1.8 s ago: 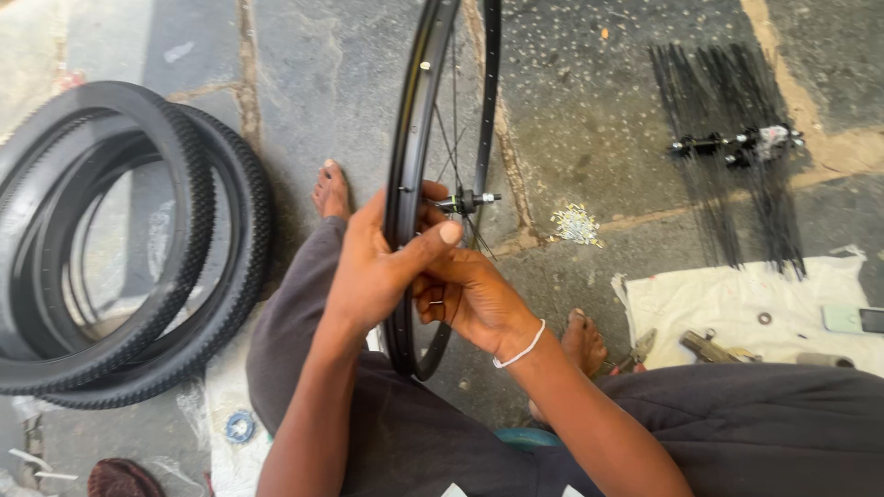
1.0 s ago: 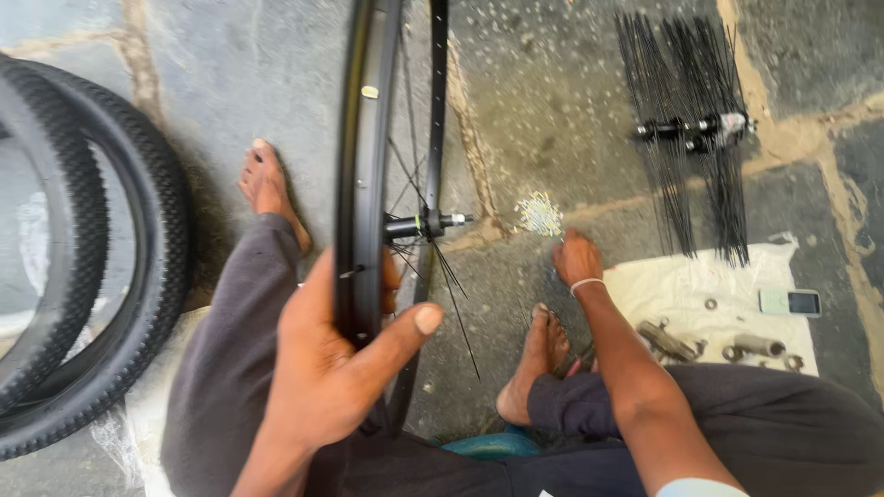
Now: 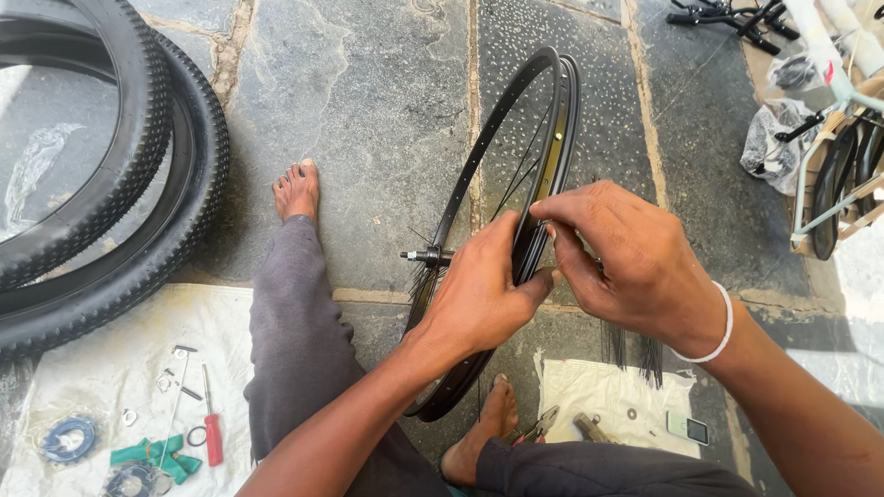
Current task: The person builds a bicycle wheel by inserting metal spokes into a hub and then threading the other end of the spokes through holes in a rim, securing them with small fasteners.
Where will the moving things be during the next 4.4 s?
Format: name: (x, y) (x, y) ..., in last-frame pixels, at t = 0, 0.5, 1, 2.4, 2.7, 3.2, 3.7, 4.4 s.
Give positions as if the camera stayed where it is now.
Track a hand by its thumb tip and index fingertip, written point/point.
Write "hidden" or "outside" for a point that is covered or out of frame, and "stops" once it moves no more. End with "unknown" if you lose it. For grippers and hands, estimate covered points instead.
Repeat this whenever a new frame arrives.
black bicycle wheel with hub and spokes: (495, 228) (487, 228) (485, 226) (482, 227) (490, 226) (469, 233) (469, 222) (484, 232)
silver spoke nipple: (548, 228) hidden hidden hidden (544, 103) (504, 97) (500, 104) (549, 106)
left hand: (549, 280)/(530, 235) (548, 272)/(524, 234) (543, 276)/(529, 239) (539, 279)/(515, 223) (488, 346)/(478, 267) (487, 311)/(474, 246) (488, 314)/(472, 250) (523, 296)/(508, 236)
right hand: (558, 229)/(546, 208) (545, 235)/(543, 218) (525, 220)/(547, 210) (516, 212)/(544, 206) (496, 172)/(540, 187) (521, 319)/(532, 313) (517, 323)/(524, 325) (561, 225)/(556, 205)

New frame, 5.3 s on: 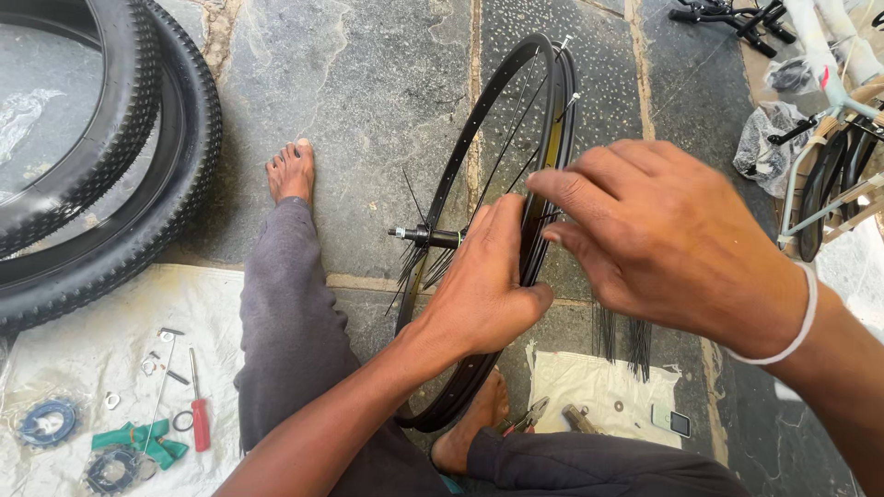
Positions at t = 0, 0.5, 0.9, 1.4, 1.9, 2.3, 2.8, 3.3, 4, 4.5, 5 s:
black bicycle wheel with hub and spokes: (481, 228) (484, 228) (487, 228) (476, 228) (469, 194) (455, 185) (455, 186) (476, 192) (474, 203) (469, 211) (473, 212)
silver spoke nipple: hidden hidden hidden (495, 186) (442, 133) (431, 123) (434, 115) (484, 105) (486, 98) (483, 100) (499, 110)
left hand: (536, 288)/(526, 228) (532, 289)/(530, 229) (530, 290)/(540, 222) (494, 272)/(486, 214) (455, 280)/(422, 203) (439, 273)/(415, 210) (451, 265)/(421, 201) (470, 283)/(457, 225) (469, 280)/(456, 234) (472, 297)/(451, 264) (482, 296)/(465, 266)
right hand: (541, 236)/(601, 222) (535, 227)/(597, 223) (532, 212)/(594, 214) (541, 193)/(531, 226) (417, 278)/(412, 248) (393, 232)/(398, 236) (400, 259)/(407, 253) (428, 221)/(421, 203) (447, 247)/(448, 228) (498, 314)/(504, 313) (497, 312)/(499, 313)

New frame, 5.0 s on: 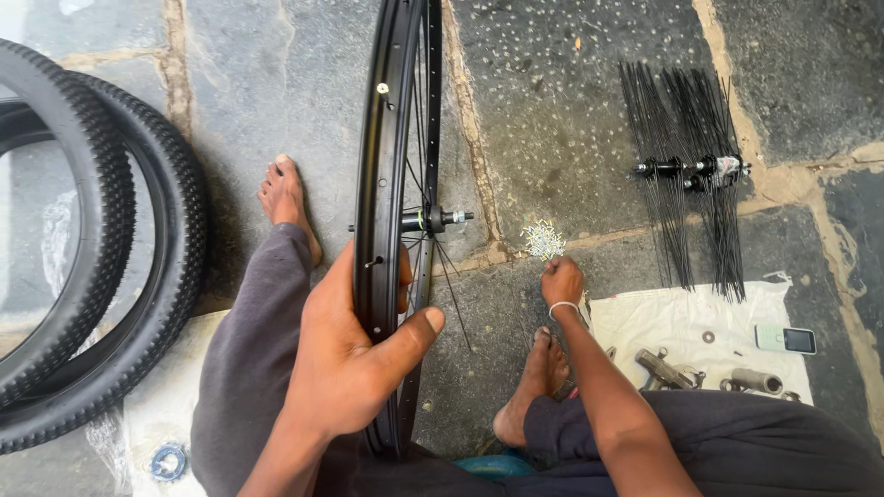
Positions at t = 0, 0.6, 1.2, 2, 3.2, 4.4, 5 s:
black bicycle wheel with hub and spokes: (398, 221) (406, 218) (441, 229) (446, 234) (441, 237) (383, 175) (437, 213)
silver spoke nipple: (383, 88) (408, 86) (476, 60) (527, 62) (518, 69) hidden hidden
silver spoke nipple: hidden hidden (471, 232) hidden hidden (376, 101) (468, 70)
left hand: (434, 315)/(405, 287) (452, 313)/(424, 270) (516, 275)/(481, 225) (555, 282)/(531, 229) (539, 288)/(526, 238) (424, 309)/(392, 237) (485, 291)/(470, 233)
right hand: (547, 260)/(550, 260) (513, 238)/(524, 243) (480, 224)/(460, 209) (491, 255)/(523, 228) (490, 240)/(577, 234) (512, 197)/(515, 197) (480, 206)/(482, 186)

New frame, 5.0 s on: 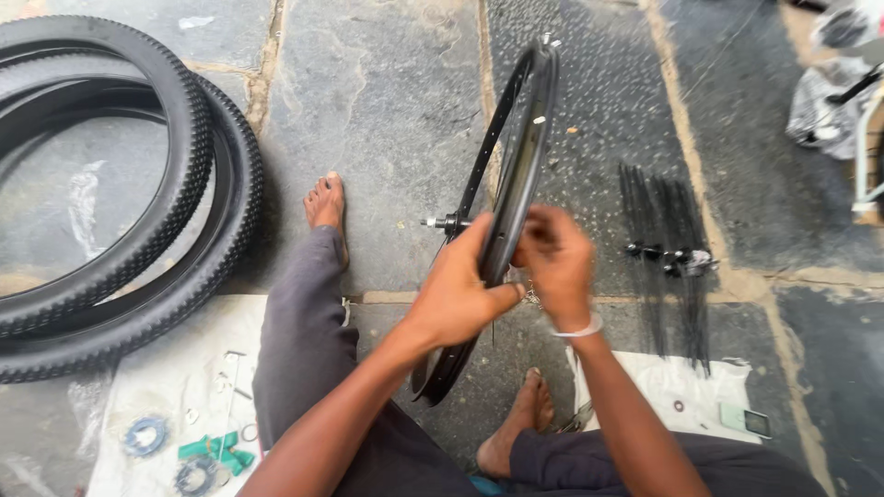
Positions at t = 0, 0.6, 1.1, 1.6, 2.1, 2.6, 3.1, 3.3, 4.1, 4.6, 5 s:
black bicycle wheel with hub and spokes: (490, 221) (498, 219) (495, 219) (499, 219) (495, 215) (484, 218) (426, 208) (488, 196) (471, 194) (480, 211) (470, 207)
silver spoke nipple: (539, 120) (591, 100) (590, 98) (597, 95) (587, 99) hidden hidden hidden hidden hidden hidden
silver spoke nipple: hidden (585, 233) hidden hidden hidden (508, 206) (408, 129) (489, 108) (457, 91) (461, 125) (459, 145)
left hand: (518, 289)/(512, 242) (574, 270)/(558, 235) (577, 270)/(562, 229) (582, 274)/(570, 238) (576, 266)/(560, 223) (515, 257)/(503, 226) (478, 221)/(437, 127) (464, 284)/(430, 214) (456, 266)/(415, 208) (488, 296)/(477, 253) (471, 308)/(446, 279)
right hand: (518, 229)/(522, 213) (591, 234)/(588, 216) (578, 237)/(612, 225) (590, 242)/(643, 240) (591, 243)/(594, 220) (522, 200)/(554, 213) (435, 269)/(423, 275) (430, 282)/(441, 247) (441, 236)/(442, 246) (453, 264)/(445, 241) (548, 313)/(560, 309)

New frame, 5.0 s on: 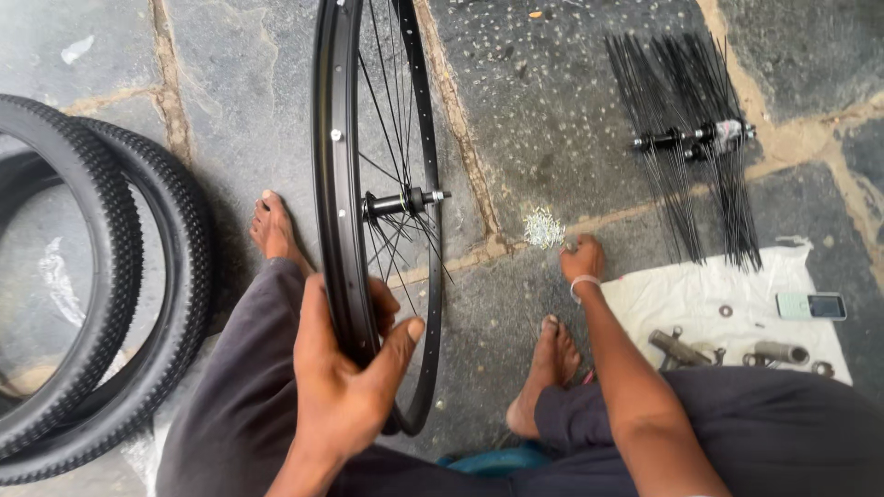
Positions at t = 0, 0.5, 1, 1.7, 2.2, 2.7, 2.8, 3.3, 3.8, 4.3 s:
black bicycle wheel with hub and spokes: (380, 204) (393, 200) (403, 210) (410, 210) (404, 214) (408, 215) (405, 215) (415, 212) (380, 222) (397, 224)
silver spoke nipple: (336, 134) (386, 134) (400, 103) (414, 93) (420, 83) (428, 86) (428, 87) (433, 92) hidden hidden
silver spoke nipple: hidden hidden (499, 177) (447, 220) hidden hidden hidden (456, 225) (330, 159) (293, 170)
left hand: (416, 323)/(376, 301) (451, 323)/(421, 262) (470, 292)/(436, 235) (501, 280)/(463, 208) (486, 272)/(459, 219) (489, 279)/(466, 221) (490, 278)/(464, 218) (490, 257)/(467, 238) (310, 289)/(312, 237) (269, 300)/(276, 243)
right hand: (563, 238)/(576, 229) (556, 243)/(562, 238) (511, 173)/(493, 170) (461, 229)/(448, 197) (442, 236)/(453, 213) (456, 238)/(466, 221) (448, 238)/(460, 218) (470, 166)/(472, 162) (347, 248)/(319, 270) (315, 295)/(284, 265)

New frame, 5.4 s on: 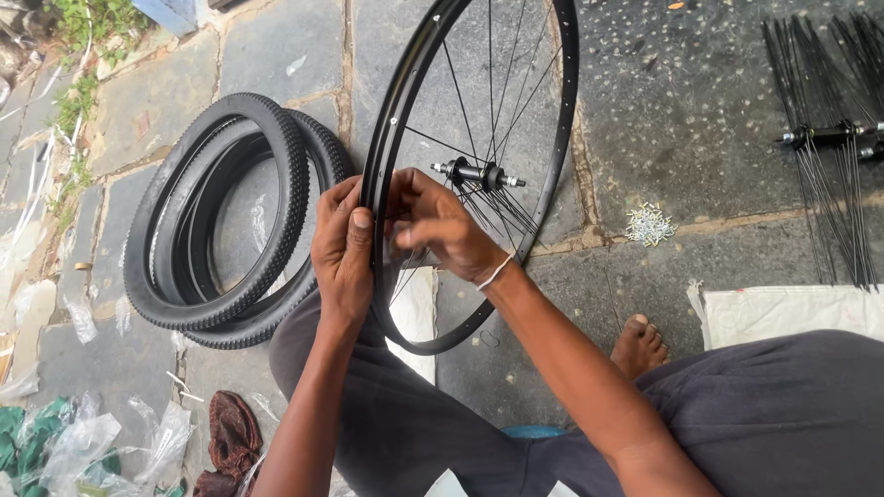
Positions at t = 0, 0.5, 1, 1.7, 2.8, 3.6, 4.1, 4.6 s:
black bicycle wheel with hub and spokes: (472, 174) (473, 174) (465, 159) (461, 151) (462, 151) (461, 151) (452, 171) (460, 163)
left hand: (363, 214)/(374, 180) (365, 214)/(379, 181) (464, 200)/(441, 184) (473, 197)/(462, 194) (430, 94)/(428, 101) (478, 252)/(449, 214) (481, 233)/(440, 215) (489, 248)/(453, 233)
right hand: (397, 234)/(383, 208) (391, 229)/(374, 214) (382, 120)/(399, 103) (391, 102)/(402, 94) (399, 115)/(410, 106) (417, 39)/(423, 26) (676, 261)/(693, 255) (670, 252)/(676, 251)

